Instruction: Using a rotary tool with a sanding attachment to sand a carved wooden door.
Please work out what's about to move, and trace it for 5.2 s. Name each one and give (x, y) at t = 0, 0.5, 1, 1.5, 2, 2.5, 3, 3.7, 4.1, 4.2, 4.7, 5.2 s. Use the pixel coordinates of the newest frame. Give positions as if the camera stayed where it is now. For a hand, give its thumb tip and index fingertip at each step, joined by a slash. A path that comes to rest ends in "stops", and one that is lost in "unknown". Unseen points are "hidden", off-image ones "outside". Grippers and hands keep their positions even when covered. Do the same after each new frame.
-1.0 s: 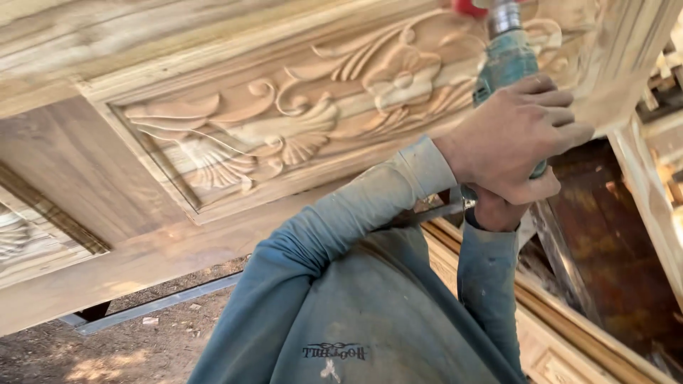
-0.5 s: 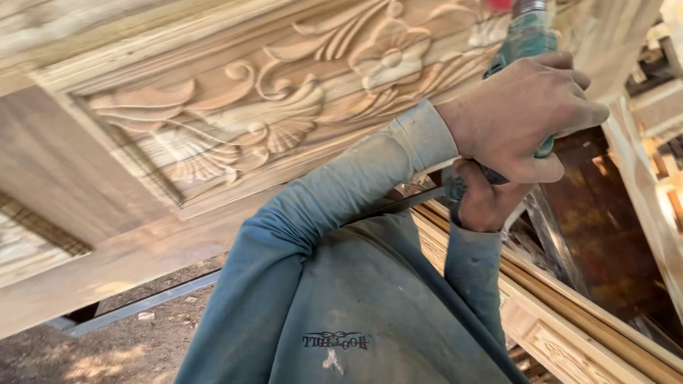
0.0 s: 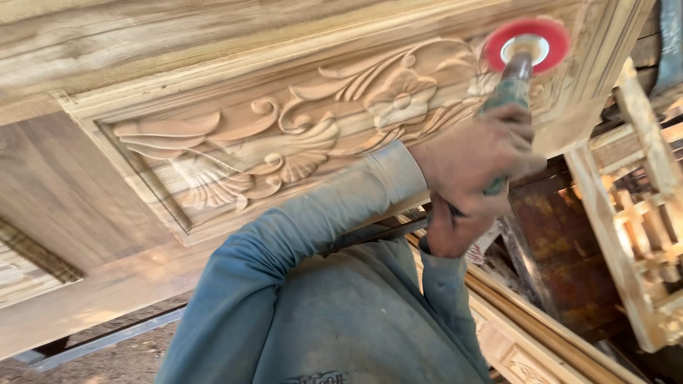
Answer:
teal power drill with red sanding wheel: (506, 112) (481, 105) (480, 102) (500, 105) (536, 155) (512, 124) (469, 136) (437, 150) (447, 142) (442, 139) (412, 151) (338, 181)
left hand: (511, 200)/(516, 176) (504, 124)/(477, 86) (510, 110)/(499, 101) (523, 114)/(516, 110) (587, 156)/(556, 123) (558, 136)/(523, 110) (513, 148)/(467, 118) (467, 143)/(424, 132) (476, 130)/(427, 116) (467, 126)/(425, 116) (433, 137)/(404, 136) (361, 181)/(347, 150)
right hand: (437, 184)/(461, 170) (432, 180)/(492, 157) (438, 183)/(497, 150) (445, 180)/(511, 151) (447, 217)/(503, 205) (456, 192)/(512, 164) (420, 214)/(435, 200) (412, 220)/(419, 201) (423, 217)/(428, 196) (410, 217)/(416, 197) (385, 218)/(391, 205) (335, 228)/(372, 193)

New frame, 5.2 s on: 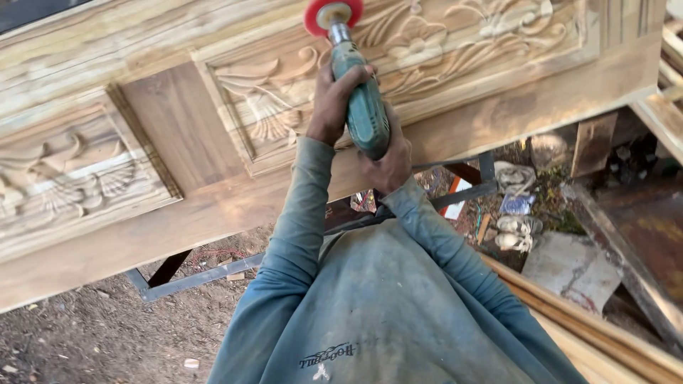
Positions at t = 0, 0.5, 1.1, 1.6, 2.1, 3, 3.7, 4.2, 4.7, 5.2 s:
teal power drill with red sanding wheel: (355, 83) (390, 69) (308, 119) (365, 122) (296, 157) (345, 165) (458, 69) (488, 56) (494, 56) (518, 59)
left hand: (369, 69)/(361, 55) (403, 57)/(397, 54) (313, 104)/(320, 95) (364, 112)/(371, 107) (282, 149)/(300, 135) (333, 149)/(340, 145) (467, 51)/(465, 51) (496, 41)/(495, 41) (502, 37)/(495, 36) (538, 73)/(508, 46)
right hand: (360, 140)/(387, 99) (392, 136)/(407, 92) (329, 169)/(345, 120) (363, 183)/(383, 142) (337, 219)/(331, 155) (370, 219)/(382, 162) (463, 135)/(497, 79) (486, 124)/(520, 68) (484, 123)/(525, 84) (494, 139)/(510, 111)

